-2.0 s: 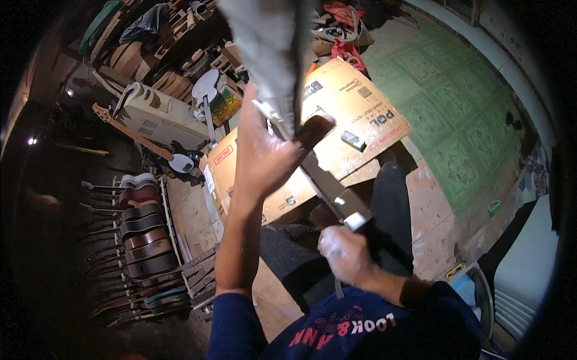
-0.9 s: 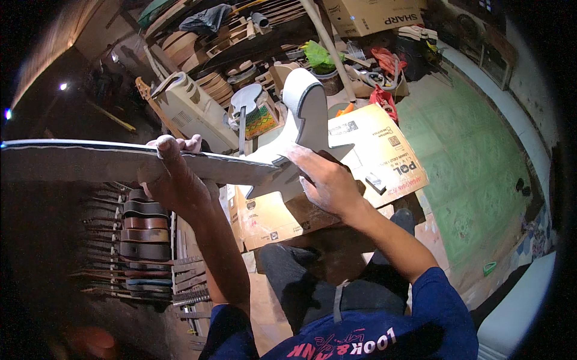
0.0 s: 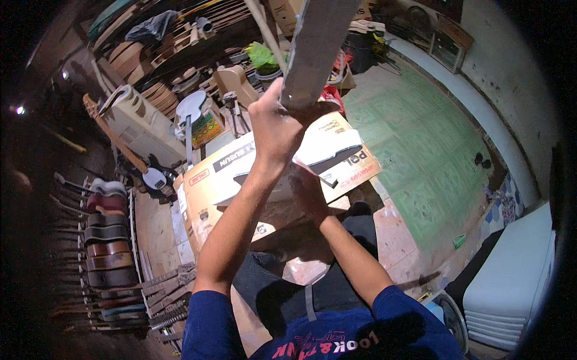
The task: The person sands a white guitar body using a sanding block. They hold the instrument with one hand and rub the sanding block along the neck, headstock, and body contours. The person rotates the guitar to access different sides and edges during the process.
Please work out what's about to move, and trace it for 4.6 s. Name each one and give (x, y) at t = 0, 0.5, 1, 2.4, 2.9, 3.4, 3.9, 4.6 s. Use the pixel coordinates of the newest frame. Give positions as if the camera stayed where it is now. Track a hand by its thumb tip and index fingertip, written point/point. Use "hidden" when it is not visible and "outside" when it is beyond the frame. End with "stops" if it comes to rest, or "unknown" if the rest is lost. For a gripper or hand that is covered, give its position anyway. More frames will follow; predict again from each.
white electric guitar: (287, 180) (291, 162) (297, 165) (303, 158) (301, 158) (298, 163) (293, 164) (255, 181)
folded piece of sandpaper: (302, 166) hidden hidden (331, 143) (327, 146) (317, 156) (324, 180) (298, 221)
left hand: (336, 108)/(314, 88) (311, 123)/(318, 118) (321, 122)/(324, 111) (327, 113)/(326, 98) (325, 114)/(324, 99) (322, 117)/(322, 101) (325, 119)/(320, 105) (279, 138)/(270, 111)
right hand: (293, 174)/(289, 162) (303, 173)/(299, 155) (306, 167)/(307, 161) (335, 160)/(328, 151) (331, 161)/(324, 152) (325, 158)/(318, 153) (328, 186)/(326, 186) (294, 228)/(289, 209)

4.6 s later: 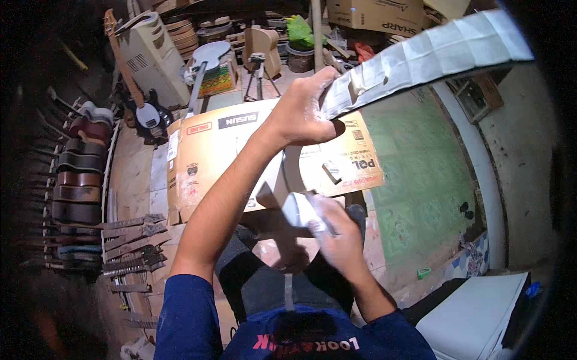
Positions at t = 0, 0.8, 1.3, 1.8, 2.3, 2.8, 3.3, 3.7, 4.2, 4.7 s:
white electric guitar: (290, 157) (209, 152) (184, 150) (187, 144) (202, 144) (210, 151) (216, 152) (215, 154) (213, 153) (208, 153)
folded piece of sandpaper: (317, 214) (232, 189) (187, 194) (198, 192) (197, 208) (196, 220) (197, 217) (200, 211) (194, 215) (188, 211)
left hand: (336, 122)/(336, 91) (173, 131)/(174, 108) (34, 160)/(55, 147) (44, 114)/(61, 113) (51, 216)/(79, 174) (64, 277)/(83, 218) (61, 273)/(82, 209) (55, 270)/(76, 207) (58, 258)/(76, 201) (55, 262)/(72, 198)
right hand: (311, 220)/(312, 199) (238, 212)/(231, 204) (207, 211)/(204, 206) (220, 204)/(210, 197) (220, 219)/(218, 220) (224, 225)/(219, 223) (221, 227)/(219, 228) (222, 228)/(218, 228) (221, 229)/(207, 223) (216, 231)/(191, 215)

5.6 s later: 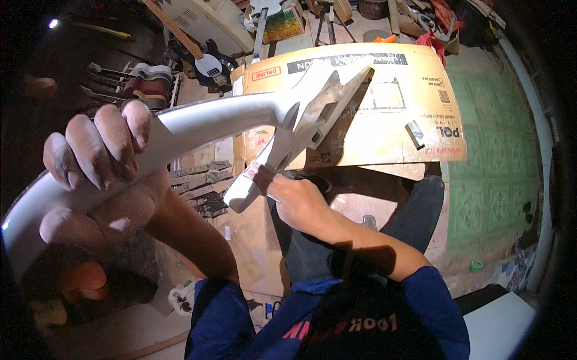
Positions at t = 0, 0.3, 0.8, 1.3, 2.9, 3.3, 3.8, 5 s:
white electric guitar: (281, 110) (275, 112) (264, 110) (263, 109) (254, 114) (259, 112) (248, 99) (287, 96)
folded piece of sandpaper: (253, 173) (254, 173) (252, 171) (251, 168) (265, 147) (255, 167) (280, 148) (281, 143)
left hand: (70, 261)/(76, 186) (65, 256)/(75, 185) (59, 252)/(70, 180) (54, 234)/(67, 165) (54, 249)/(67, 173) (50, 245)/(66, 171) (54, 123)/(130, 62) (59, 193)/(112, 129)
right hand: (283, 194)/(265, 189) (287, 187)/(267, 179) (288, 190)/(265, 180) (285, 183)/(263, 173) (287, 167)/(283, 168) (291, 175)/(274, 169) (308, 161)/(298, 152) (302, 167)/(288, 163)

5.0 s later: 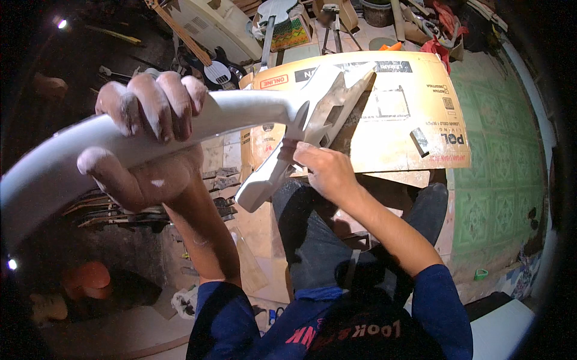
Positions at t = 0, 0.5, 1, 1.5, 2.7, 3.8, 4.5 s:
white electric guitar: (290, 108) (290, 109) (287, 102) (277, 100) (325, 136) (338, 141) (334, 138)
folded piece of sandpaper: (288, 151) (291, 151) (291, 160) (276, 168) (279, 194) (292, 171) (279, 189)
left hand: (80, 185)/(132, 131) (82, 188)/(134, 133) (76, 154)/(124, 107) (78, 174)/(128, 113) (179, 352)/(178, 270) (187, 342)/(190, 254) (177, 335)/(181, 251)
right hand: (308, 174)/(295, 170) (310, 175)/(296, 168) (301, 180)/(288, 165) (300, 180)/(291, 169) (308, 210)/(300, 200) (313, 188)/(300, 165) (314, 196)/(303, 182)

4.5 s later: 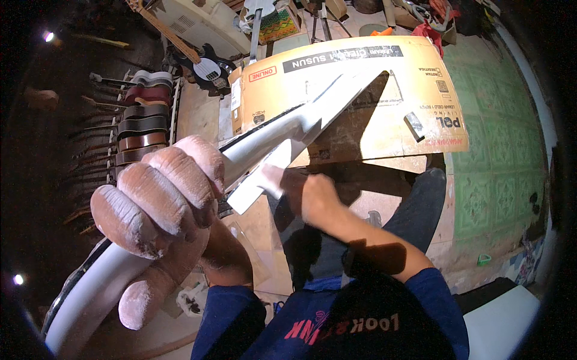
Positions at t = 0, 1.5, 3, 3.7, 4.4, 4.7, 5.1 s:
white electric guitar: (299, 124) (309, 121) (300, 113) (292, 114) (294, 109) stops
folded piece of sandpaper: (269, 182) (280, 154) (269, 171) (277, 145) (272, 150) (264, 166) (273, 144)
left hand: (152, 334)/(148, 252) (147, 340)/(149, 247) (125, 317)/(134, 223) (114, 307)/(134, 222) (98, 292)/(131, 200) (96, 291)/(129, 199) (95, 285)/(126, 193)
right hand: (305, 187)/(293, 173) (299, 183)/(283, 156) (285, 183)/(272, 162) (288, 175)/(274, 159) (288, 173)/(272, 157) (286, 172)/(273, 152) (282, 173)/(273, 156)

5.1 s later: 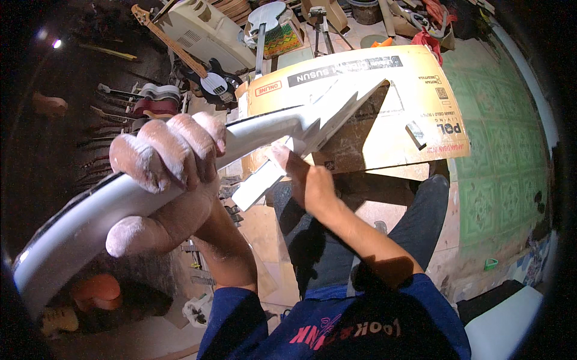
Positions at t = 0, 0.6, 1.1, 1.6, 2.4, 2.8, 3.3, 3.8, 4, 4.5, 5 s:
white electric guitar: (298, 121) (294, 121) (294, 118) (301, 116) (317, 111) (326, 115) (314, 114) (305, 114) (290, 116) (330, 105) (383, 101)
folded piece of sandpaper: (278, 157) (281, 189) (288, 205) (287, 203) (285, 201) (279, 201) (326, 189) (357, 191) (357, 191) (361, 185) (370, 138)
left hand: (113, 274)/(149, 192) (116, 276)/(154, 182) (113, 272)/(153, 179) (122, 284)/(156, 186) (122, 272)/(162, 182) (117, 256)/(161, 168) (107, 245)/(150, 161) (93, 220)/(141, 155) (90, 149)/(132, 127) (294, 47)/(241, 44) outside
right hand: (287, 184)/(278, 168) (300, 195)/(277, 158) (310, 204)/(282, 180) (304, 188)/(282, 156) (304, 200)/(288, 168) (289, 211)/(268, 171) (337, 193)/(323, 173) (361, 200)/(356, 186) (359, 199)/(354, 185) (359, 193)/(356, 179) (371, 160)/(372, 135)

